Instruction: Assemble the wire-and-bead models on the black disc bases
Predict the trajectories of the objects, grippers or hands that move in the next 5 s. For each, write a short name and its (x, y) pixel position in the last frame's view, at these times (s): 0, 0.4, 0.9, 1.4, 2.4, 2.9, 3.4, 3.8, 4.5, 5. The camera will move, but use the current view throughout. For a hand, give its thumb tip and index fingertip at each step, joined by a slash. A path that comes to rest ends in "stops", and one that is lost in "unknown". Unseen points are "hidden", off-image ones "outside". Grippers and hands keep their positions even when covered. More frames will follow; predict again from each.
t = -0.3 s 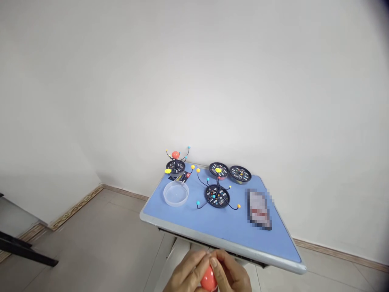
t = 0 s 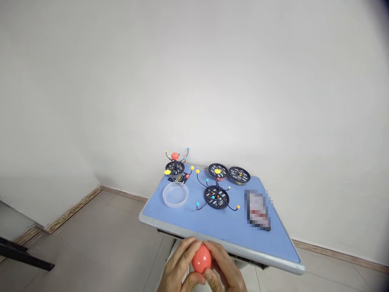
red plastic sun ball: (202, 259) (200, 257) (197, 253) (197, 248) (191, 244) (191, 239) (194, 240) (191, 238) (192, 234) (191, 240)
left hand: (199, 279)/(198, 243) (194, 265)/(198, 238) (195, 266)/(199, 235) (196, 261)/(196, 232) (187, 240)/(197, 230) (184, 231)/(200, 230) (182, 226)/(201, 232) (185, 224)/(201, 236) (183, 230)/(196, 219) (186, 223)/(200, 232)
right hand: (207, 271)/(204, 244) (205, 270)/(202, 243) (200, 262)/(196, 244) (200, 250)/(193, 241) (196, 255)/(190, 229) (192, 252)/(194, 221) (189, 248)/(189, 229) (192, 249)/(188, 227) (189, 244)/(191, 229) (193, 250)/(187, 227)

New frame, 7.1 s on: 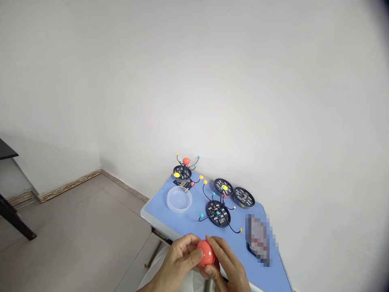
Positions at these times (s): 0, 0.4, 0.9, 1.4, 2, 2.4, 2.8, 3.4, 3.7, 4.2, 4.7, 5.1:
red plastic sun ball: (205, 253) (201, 257) (205, 256) (210, 248) (227, 239) (237, 226) (238, 199) (232, 198) (231, 199) (228, 200) stops
left hand: (205, 248)/(210, 252) (201, 240)/(202, 258) (203, 238)/(203, 257) (214, 243)/(215, 254) (233, 262)/(226, 246) (227, 241)/(226, 228) (226, 239)/(230, 233) (208, 207)/(212, 214) (210, 207)/(211, 215) (215, 206)/(221, 210) (219, 206)/(221, 212) (220, 208)/(223, 211)
right hand: (209, 269)/(206, 238) (204, 275)/(200, 240) (200, 264)/(203, 238) (208, 257)/(209, 232) (234, 245)/(227, 229) (243, 227)/(233, 220) (238, 195)/(236, 199) (230, 195)/(230, 199) (229, 195)/(228, 199) (226, 196)/(226, 199) (225, 198)/(225, 201) (224, 198)/(224, 199)

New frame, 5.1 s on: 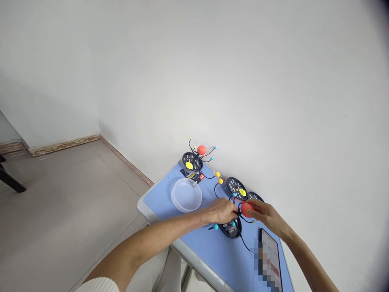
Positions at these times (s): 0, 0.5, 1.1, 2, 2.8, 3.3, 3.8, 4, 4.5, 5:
left hand: (236, 216)/(237, 219) (239, 215)/(237, 217) (239, 215)/(238, 217) (240, 215)/(241, 214) (244, 215)/(238, 217) (241, 214)/(239, 214) (249, 220)/(242, 204) (248, 218)/(242, 209) stops
right hand: (245, 208)/(242, 206) (244, 207)/(246, 211) (244, 211)/(242, 208) (242, 206)/(244, 207) (240, 210)/(247, 215) (244, 211)/(247, 214) (246, 211)/(251, 216) (246, 210)/(250, 217) (247, 208)/(249, 215) (247, 209)/(248, 212)

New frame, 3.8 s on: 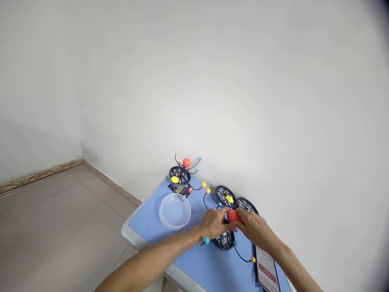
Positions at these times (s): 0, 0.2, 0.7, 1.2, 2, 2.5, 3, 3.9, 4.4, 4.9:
left hand: (238, 228)/(231, 213) (238, 226)/(231, 218) (235, 225)/(230, 220) (236, 224)/(230, 219) (237, 226)/(230, 216) (230, 221)/(229, 219) (230, 221)/(230, 220) (229, 224)/(228, 215) (224, 216)/(222, 203) (224, 223)/(224, 209)
right hand: (235, 218)/(239, 224) (234, 218)/(239, 224) (235, 215)/(238, 223) (235, 217)/(236, 220) (235, 218)/(236, 220) (233, 215)/(234, 222) (233, 217)/(232, 221) (231, 217)/(231, 221) (240, 213)/(243, 212) (246, 220)/(237, 206)

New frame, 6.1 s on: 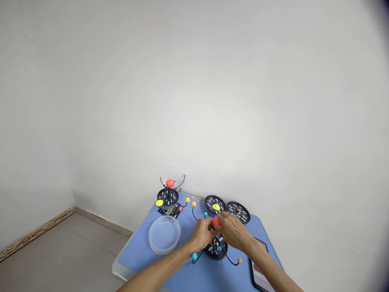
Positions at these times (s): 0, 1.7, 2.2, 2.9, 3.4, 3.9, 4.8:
red plastic sun ball: (217, 222) (218, 224) (218, 224) (218, 224) (218, 224) (220, 226) (194, 230)
black disc model with wires and beads: (215, 246) (213, 242) (213, 242) (213, 242) (213, 242) (215, 244) (189, 254)
left hand: (217, 232)/(216, 234) (152, 271)/(156, 263) (150, 274)/(155, 261) (143, 282)/(150, 263) (192, 235)/(190, 246) (210, 233)/(207, 230) (172, 244)/(170, 247)
right hand: (219, 224)/(218, 228) (250, 276)/(245, 272) (239, 231)/(240, 244) (223, 232)/(224, 231) (221, 237)/(224, 233) (224, 240)/(226, 236) (210, 251)/(208, 259)

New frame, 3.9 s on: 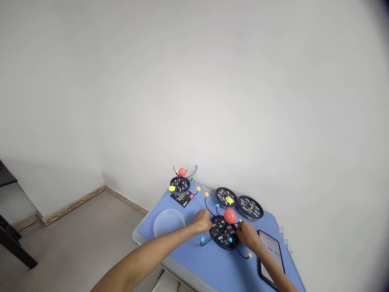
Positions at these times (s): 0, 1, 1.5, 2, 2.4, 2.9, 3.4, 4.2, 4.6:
red plastic sun ball: (230, 216) (203, 215) (195, 215) (196, 214) (205, 220) (194, 217) (195, 218) (194, 217) (193, 221)
black disc model with wires and beads: (224, 232) (197, 235) (189, 233) (191, 233) (198, 240) (189, 239) stops
left hand: (219, 221)/(216, 218) (182, 225)/(181, 226) (174, 222)/(174, 225) unknown
right hand: (233, 229)/(235, 226) (218, 236)/(215, 243) (209, 235)/(205, 241) (211, 236)/(208, 241) (220, 243)/(216, 250) (202, 234)/(205, 240) (202, 235)/(206, 241) (204, 234)/(202, 240) (205, 233)/(202, 241)

